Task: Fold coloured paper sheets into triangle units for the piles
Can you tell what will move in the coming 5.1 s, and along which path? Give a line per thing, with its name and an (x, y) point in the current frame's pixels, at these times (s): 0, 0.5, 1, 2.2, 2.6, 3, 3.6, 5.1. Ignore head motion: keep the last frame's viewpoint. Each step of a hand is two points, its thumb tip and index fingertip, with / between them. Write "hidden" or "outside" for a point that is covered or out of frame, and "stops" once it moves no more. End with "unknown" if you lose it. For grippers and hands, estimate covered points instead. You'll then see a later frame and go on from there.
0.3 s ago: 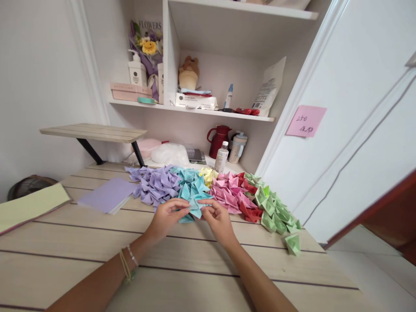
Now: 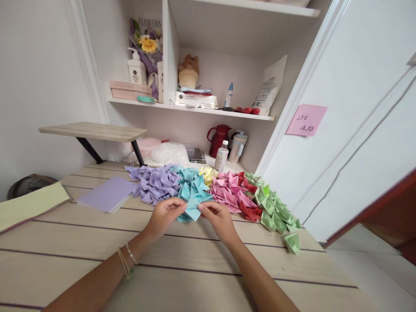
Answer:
light blue paper sheet: (193, 210) (192, 206) (191, 205) (192, 211) (191, 212) (188, 211) (190, 209) (189, 217)
left hand: (187, 208)/(187, 209) (187, 209)/(189, 201) (185, 205)/(188, 199) (189, 214)/(189, 207) (192, 220)/(192, 205) (187, 215)/(191, 214) (188, 213)/(195, 204) (190, 213)/(192, 215)
right hand: (200, 207)/(197, 211) (196, 216)/(197, 206) (196, 216)/(197, 209) (196, 216)/(195, 207) (194, 220)/(193, 205) (198, 215)/(191, 206) (197, 214)/(192, 204) (196, 219)/(194, 219)

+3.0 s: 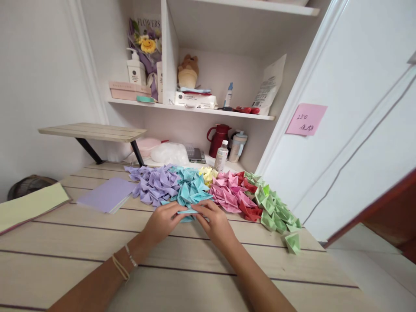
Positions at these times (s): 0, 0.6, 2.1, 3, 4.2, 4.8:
left hand: (187, 216)/(190, 215) (187, 213)/(194, 204) (189, 213)/(191, 216) (187, 209)/(187, 212) (194, 214)/(194, 200) (194, 218)/(193, 203)
right hand: (198, 215)/(190, 206) (197, 215)/(191, 204) (196, 219)/(193, 219) (191, 222)/(188, 211) (196, 212)/(196, 206) (196, 210)/(194, 207)

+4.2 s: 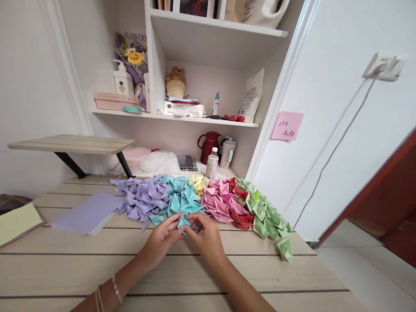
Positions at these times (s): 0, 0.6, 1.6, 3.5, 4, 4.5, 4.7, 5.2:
yellow paper sheet: (18, 222) (18, 222) (18, 222) outside outside (109, 218) (173, 220) (184, 216)
left hand: (184, 230)/(184, 213) (184, 234)/(183, 216) (184, 235)/(178, 222) (179, 239)/(187, 226) (181, 245)/(192, 235) (165, 213)/(165, 200) (172, 225)/(162, 195) (174, 225)/(172, 219)
right hand: (186, 227)/(186, 220) (186, 225)/(185, 221) (184, 229)/(179, 228) (0, 234)/(6, 222) (10, 241)/(17, 245) (171, 214)/(160, 205) (204, 216)/(200, 206) (202, 225)/(201, 225)

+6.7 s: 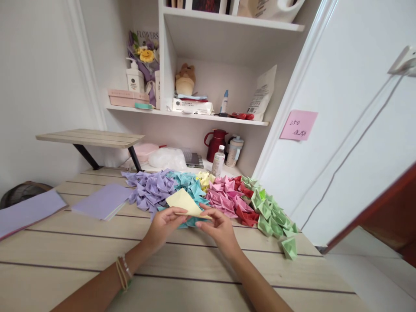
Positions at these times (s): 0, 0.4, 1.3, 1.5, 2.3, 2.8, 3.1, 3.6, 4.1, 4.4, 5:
yellow paper sheet: (185, 204) (185, 202) (193, 206) (193, 212) (195, 211) (194, 216) (194, 221) (193, 221) (196, 226) (195, 231) (188, 235)
left hand: (186, 219)/(187, 213) (184, 218)/(185, 215) (186, 216)/(190, 215) (185, 218)/(187, 206) (185, 219)/(188, 208) (186, 215)/(183, 201) (187, 216)/(188, 217) (188, 217)/(189, 217) (188, 218)/(190, 219) (188, 218)/(190, 223) (188, 218)/(184, 216)
right hand: (199, 226)/(201, 217) (202, 223)/(202, 217) (198, 225)/(200, 211) (201, 227)/(200, 206) (197, 233)/(197, 215) (201, 220)/(205, 204) (200, 224)/(202, 219) (200, 221)/(199, 214) (201, 226)/(199, 209) (201, 229)/(196, 219) (199, 238)/(195, 231)

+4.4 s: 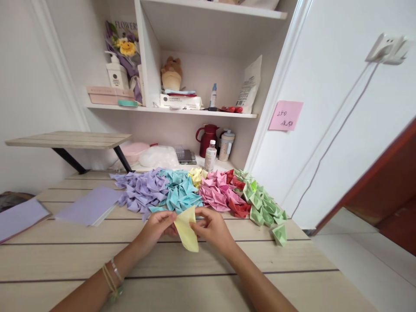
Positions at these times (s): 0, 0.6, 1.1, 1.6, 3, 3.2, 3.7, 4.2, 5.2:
yellow paper sheet: (187, 229) (179, 234) (185, 225) (183, 227) (185, 218) (186, 216) (183, 225) (183, 219) (182, 217)
left hand: (179, 217)/(181, 221) (178, 217)/(174, 215) (179, 222)/(180, 219) (179, 219)/(180, 216) (179, 222)/(181, 216) (179, 221)/(180, 215) (179, 218)/(178, 216) (181, 226)/(182, 214) (182, 220)/(185, 214)
right hand: (193, 226)/(187, 217) (189, 236)/(186, 229) (194, 218)/(194, 221) (190, 219)/(190, 218) (191, 219)/(187, 211) (190, 218)/(191, 212) (189, 217)/(188, 211) (189, 227)/(183, 210) (188, 227)/(183, 212)

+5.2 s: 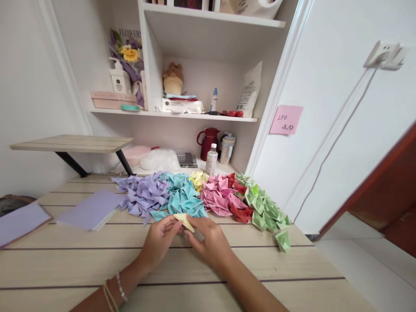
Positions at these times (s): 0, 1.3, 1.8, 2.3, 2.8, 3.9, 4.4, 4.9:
yellow paper sheet: (184, 222) (186, 234) (183, 237) (186, 232) (181, 225) (184, 188) stops
purple paper sheet: (22, 223) (22, 223) (22, 223) (22, 223) (22, 223) outside outside (120, 201)
left hand: (184, 225)/(187, 219) (184, 230)/(187, 227) (181, 224)/(181, 230) (185, 234)/(186, 225) (178, 220)/(176, 223) (182, 224)/(184, 228) (186, 230)/(188, 231) (161, 212)/(173, 216)
right hand: (190, 232)/(185, 217) (190, 230)/(187, 227) (187, 236)/(185, 238) (190, 230)/(187, 232) (185, 230)/(185, 225) outside/(1, 249) outside/(7, 250) (180, 191)/(181, 195)

